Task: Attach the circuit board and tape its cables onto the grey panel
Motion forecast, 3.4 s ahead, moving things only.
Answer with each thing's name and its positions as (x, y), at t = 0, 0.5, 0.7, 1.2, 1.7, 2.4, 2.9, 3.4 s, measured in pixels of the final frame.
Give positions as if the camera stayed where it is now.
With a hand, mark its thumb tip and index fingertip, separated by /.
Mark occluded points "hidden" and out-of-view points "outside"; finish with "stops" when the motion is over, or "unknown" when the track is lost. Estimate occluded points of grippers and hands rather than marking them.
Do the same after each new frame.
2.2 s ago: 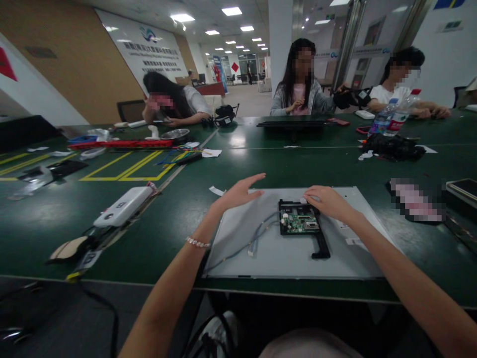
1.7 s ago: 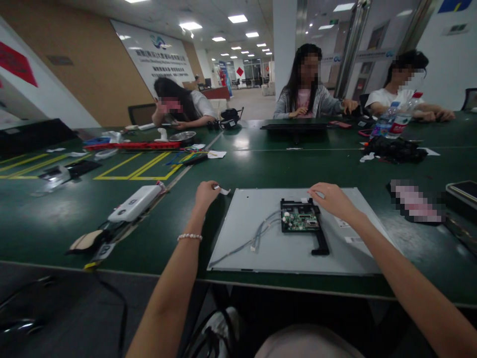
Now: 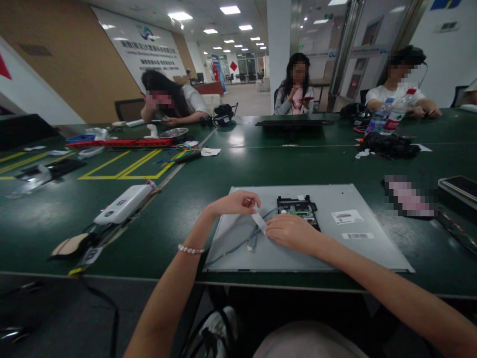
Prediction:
long white tape strip: (259, 221) (262, 226) (262, 228) (263, 230) (264, 231) (260, 231) (258, 231) (252, 222)
left hand: (257, 214)/(259, 210) (260, 223)/(259, 222) (260, 224)/(259, 221) (259, 224)/(258, 222) (258, 226)/(258, 224) (259, 236)/(259, 225) (256, 233)/(252, 220) (258, 233)/(255, 220)
right hand: (270, 236)/(267, 239) (270, 237)/(264, 238) (269, 239)/(265, 240) (269, 259)/(271, 256) (270, 277)/(260, 254) (276, 272)/(264, 254) (280, 267)/(267, 249) (290, 254)/(278, 238)

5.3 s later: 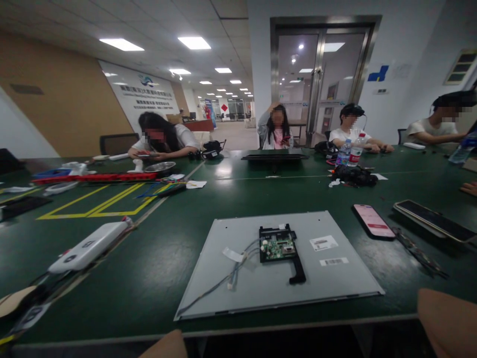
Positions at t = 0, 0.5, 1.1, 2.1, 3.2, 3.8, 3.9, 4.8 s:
grey metal panel: (276, 261) (276, 261) (276, 261) (234, 257) (200, 254) stops
circuit board in black bracket with cables: (277, 246) (277, 246) (277, 246) (277, 246) (277, 246) (197, 243) (195, 241) (195, 236)

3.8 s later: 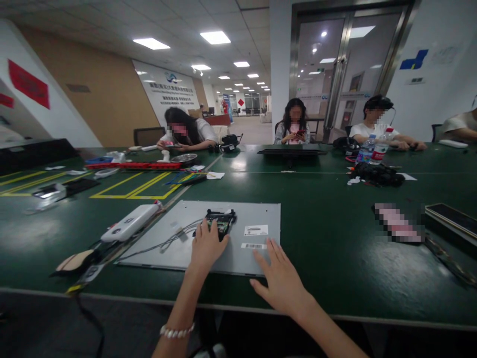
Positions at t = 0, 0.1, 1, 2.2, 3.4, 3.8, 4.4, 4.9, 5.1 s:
grey metal panel: (215, 236) (215, 236) (215, 236) (215, 236) hidden hidden (246, 251) (262, 254) (267, 254)
left hand: (224, 235)/(215, 221) (224, 232)/(214, 220) (181, 217)/(178, 213) (183, 210)/(179, 212) unknown

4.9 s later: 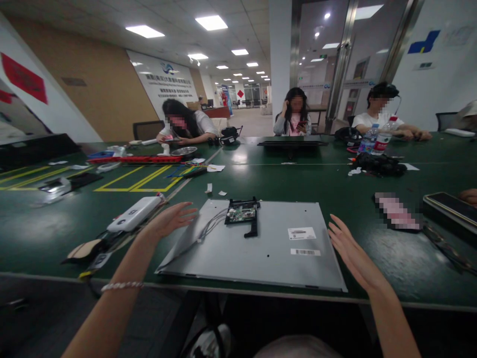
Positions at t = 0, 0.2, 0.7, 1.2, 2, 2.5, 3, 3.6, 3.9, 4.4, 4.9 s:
grey metal panel: (258, 242) (262, 242) (278, 239) (288, 237) stops
circuit board in black bracket with cables: (241, 213) (241, 213) (241, 213) (241, 213) (241, 213) (241, 213) (272, 213) (286, 220) (288, 225) (287, 227) (284, 228)
left hand: (188, 204)/(192, 204) (191, 205)/(195, 203) (205, 205)/(210, 204) (207, 212)/(213, 209) (227, 216)/(225, 209) (259, 225)/(259, 192) (260, 226)/(258, 193) (271, 236)/(270, 202) (272, 240)/(271, 204) (274, 242)/(272, 206) (229, 193)/(227, 190)
right hand: (338, 229)/(334, 216) (351, 225)/(344, 214) (370, 222)/(362, 213) (371, 225)/(363, 212) (376, 219)/(369, 210) (304, 216)/(309, 204) (304, 214)/(308, 204) (296, 234)/(292, 203) stops

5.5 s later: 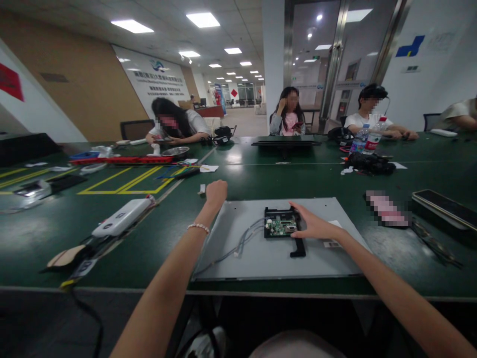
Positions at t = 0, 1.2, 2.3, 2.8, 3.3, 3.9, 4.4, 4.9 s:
small white tape piece: hidden (219, 195) (222, 193) (250, 198) (287, 204) (289, 206) (289, 206) hidden
left hand: (222, 187)/(223, 189) (219, 197)/(221, 196) (216, 195)/(221, 194) (269, 196)/(271, 197) (282, 207)/(285, 208) stops

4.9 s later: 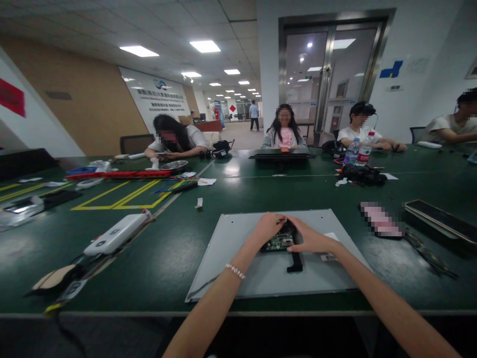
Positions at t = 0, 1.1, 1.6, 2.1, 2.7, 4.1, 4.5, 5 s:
long white tape strip: (200, 203) (200, 204) (209, 200) (223, 214) (248, 239) (248, 245) (246, 246) (243, 244)
left hand: (284, 221)/(285, 223) (197, 211)/(195, 201) (206, 199)/(208, 199) (241, 240)/(244, 236) (252, 258)/(257, 250) (246, 262)/(253, 246) (245, 256)/(249, 245) (246, 257)/(249, 249)
right hand: (290, 251)/(285, 216) (289, 238)/(283, 219) (290, 234)/(286, 215) (295, 224)/(294, 205) (276, 255)/(268, 233) (256, 275)/(248, 260) (255, 281)/(247, 261) (258, 282)/(249, 266)

